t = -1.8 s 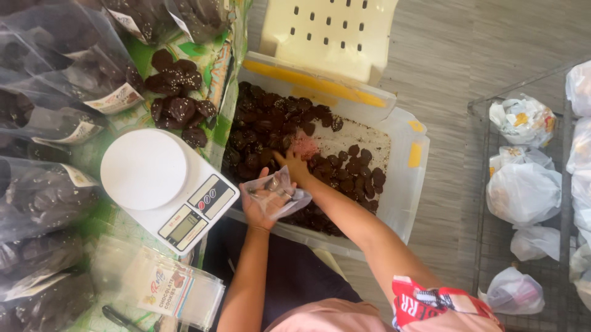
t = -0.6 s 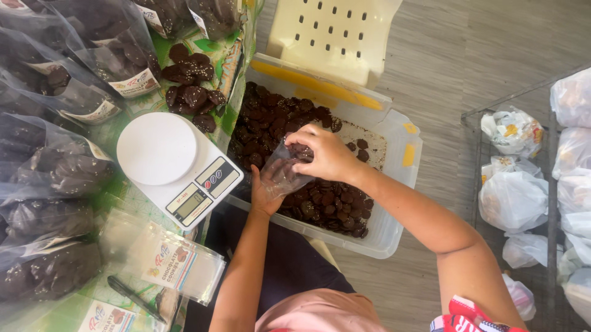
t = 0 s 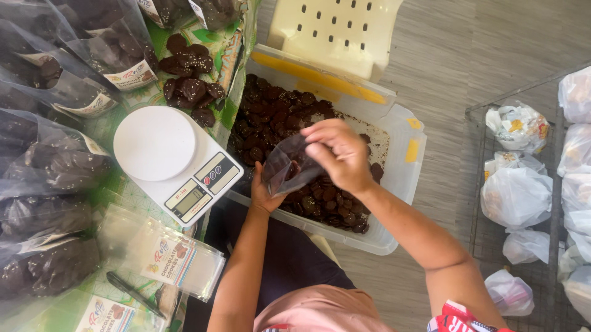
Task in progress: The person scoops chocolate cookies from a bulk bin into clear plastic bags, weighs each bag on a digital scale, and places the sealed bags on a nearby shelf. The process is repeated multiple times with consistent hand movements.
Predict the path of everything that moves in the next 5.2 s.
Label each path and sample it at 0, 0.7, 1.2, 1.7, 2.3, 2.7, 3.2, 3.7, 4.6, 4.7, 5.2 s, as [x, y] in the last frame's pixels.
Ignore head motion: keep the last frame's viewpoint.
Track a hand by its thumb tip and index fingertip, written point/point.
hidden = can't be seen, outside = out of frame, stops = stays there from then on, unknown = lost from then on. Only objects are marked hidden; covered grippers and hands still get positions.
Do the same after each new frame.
clear labeled plastic cookie bag: [290, 166] [283, 187] [289, 164] [291, 167] [292, 168] [301, 211] [293, 165] [292, 164] [306, 207] [306, 207] [313, 213]
handful of chocolate cookies: [288, 172] [281, 183] [276, 172] hidden hidden hidden hidden hidden hidden hidden hidden
handful of chocolate cookies: hidden hidden [344, 149] [302, 157] [293, 168] hidden hidden hidden hidden hidden hidden
handful of chocolate cookies: hidden hidden hidden hidden hidden [327, 163] [327, 155] [317, 144] hidden hidden hidden
left hand: [254, 161]/[279, 153] [249, 169]/[278, 157] [248, 162]/[275, 154] [254, 161]/[283, 157] [255, 164]/[282, 155] [263, 179]/[297, 163] [255, 164]/[276, 158] [258, 164]/[277, 158] [258, 184]/[291, 166] [257, 186]/[290, 168] [266, 189]/[298, 176]
right hand: [314, 150]/[313, 144] [301, 189]/[292, 170] [344, 157]/[327, 137] [308, 173]/[297, 147] [329, 129]/[326, 122] [306, 182]/[322, 161] [316, 167]/[319, 156] [302, 155]/[310, 131] [337, 207]/[324, 194] [332, 215]/[321, 199] [351, 228]/[314, 208]

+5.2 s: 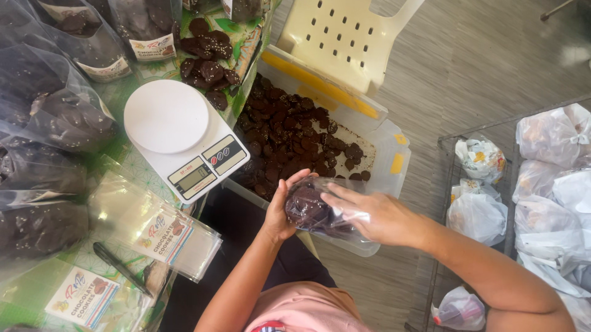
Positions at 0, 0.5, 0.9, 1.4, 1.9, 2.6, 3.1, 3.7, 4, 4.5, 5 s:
clear labeled plastic cookie bag: [321, 207] [322, 208] [325, 207] [322, 205] [335, 215] [330, 214] [331, 214] [326, 206] [330, 209] [328, 207] [335, 208]
left hand: [278, 179]/[307, 172] [278, 178]/[311, 176] [279, 182]/[311, 172] [298, 195]/[316, 178] [304, 194]/[324, 184] [297, 190]/[322, 184] [297, 192]/[321, 183] [285, 187]/[309, 177] [286, 198]/[311, 169] [296, 183]/[324, 181] [293, 188]/[321, 178]
right hand: [357, 224]/[324, 202] [340, 233]/[329, 225] [340, 212]/[322, 193] [334, 205]/[326, 197] [331, 216]/[326, 193] [336, 219]/[328, 200] [337, 208]/[334, 204] [348, 208]/[324, 196] [343, 213]/[318, 189] [336, 226]/[335, 216] [325, 211]/[325, 209]

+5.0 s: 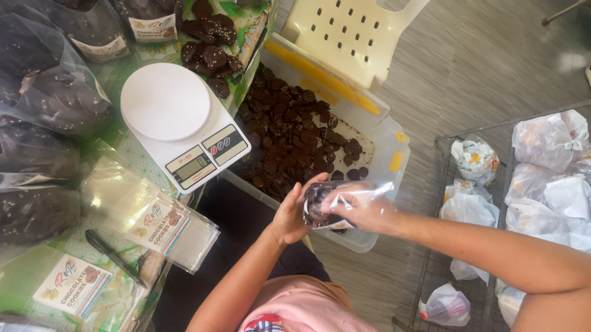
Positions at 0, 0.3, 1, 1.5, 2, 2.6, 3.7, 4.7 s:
clear labeled plastic cookie bag: [337, 205] [334, 208] [327, 203] [329, 205] [330, 202] [323, 204] [328, 206] [327, 198]
left hand: [296, 182]/[323, 174] [310, 190]/[329, 182] [301, 187]/[321, 178] [299, 190]/[322, 175] [290, 182]/[318, 171] [294, 179]/[324, 188] [302, 182]/[327, 184] [289, 177]/[317, 169]
right hand: [327, 207]/[327, 205] [326, 211]/[331, 207] [348, 210]/[347, 205] [335, 204]/[330, 193] [334, 210]/[331, 211] [344, 210]/[329, 202] [356, 225]/[357, 210] [353, 191]/[355, 184]

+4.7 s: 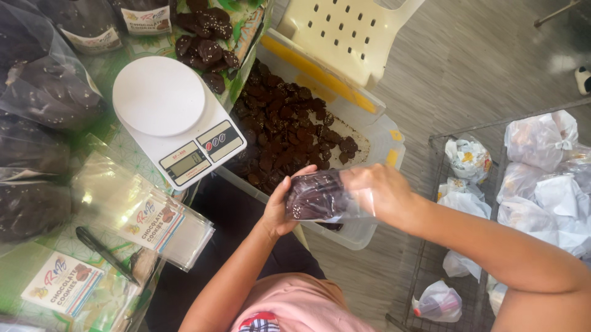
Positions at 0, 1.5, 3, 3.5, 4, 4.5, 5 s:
left hand: [286, 174]/[314, 167] [298, 183]/[322, 178] [299, 176]/[329, 189] [290, 163]/[321, 168] [296, 184]/[314, 167] [302, 190]/[313, 169] [289, 177]/[314, 170]
right hand: [350, 189]/[352, 182] [351, 199]/[349, 188] [344, 214]/[333, 204] [327, 192]/[331, 200] [332, 195]/[335, 198] [330, 209]/[335, 210] [342, 211]/[339, 205]

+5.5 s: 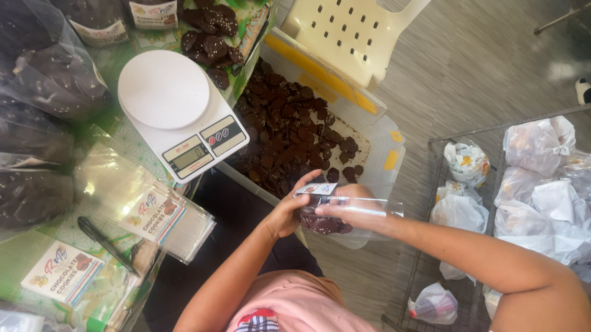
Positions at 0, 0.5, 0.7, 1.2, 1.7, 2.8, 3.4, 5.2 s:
clear labeled plastic cookie bag: [334, 208] [326, 203] [331, 209] [327, 214] [317, 198] [303, 200] [157, 66] [189, 27]
left hand: [308, 194]/[317, 171] [305, 182]/[325, 186] [305, 183]/[324, 186] [300, 177]/[327, 187] [292, 181]/[319, 189] [261, 162]/[312, 168] [257, 164]/[281, 164] [288, 279]/[290, 247]
right hand: [320, 210]/[327, 211] [323, 219]/[327, 210] [324, 223]/[331, 220] [324, 222]/[327, 223] [340, 200]/[332, 201] [321, 223]/[329, 214] [172, 94]/[186, 84] outside

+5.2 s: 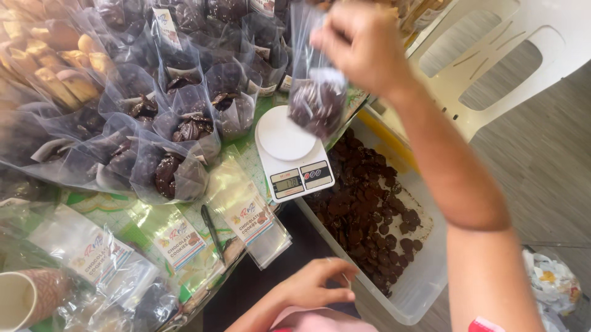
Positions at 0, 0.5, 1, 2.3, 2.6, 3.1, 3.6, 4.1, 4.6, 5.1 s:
clear labeled plastic cookie bag: [317, 92] [286, 41] [264, 4] [273, 17] stops
clear labeled plastic cookie bag: [247, 212] [247, 212] [247, 212] [252, 223] [292, 208] [350, 247] [356, 274] [382, 267] [384, 279] [378, 263]
left hand: [349, 299]/[354, 272] [275, 254]/[265, 225] [263, 241]/[253, 216] [261, 237]/[233, 204] [304, 259]/[302, 235] [353, 234]/[351, 251] [362, 237]/[358, 262] [395, 257]/[388, 257] [414, 276]/[408, 258] [400, 264]/[398, 246]

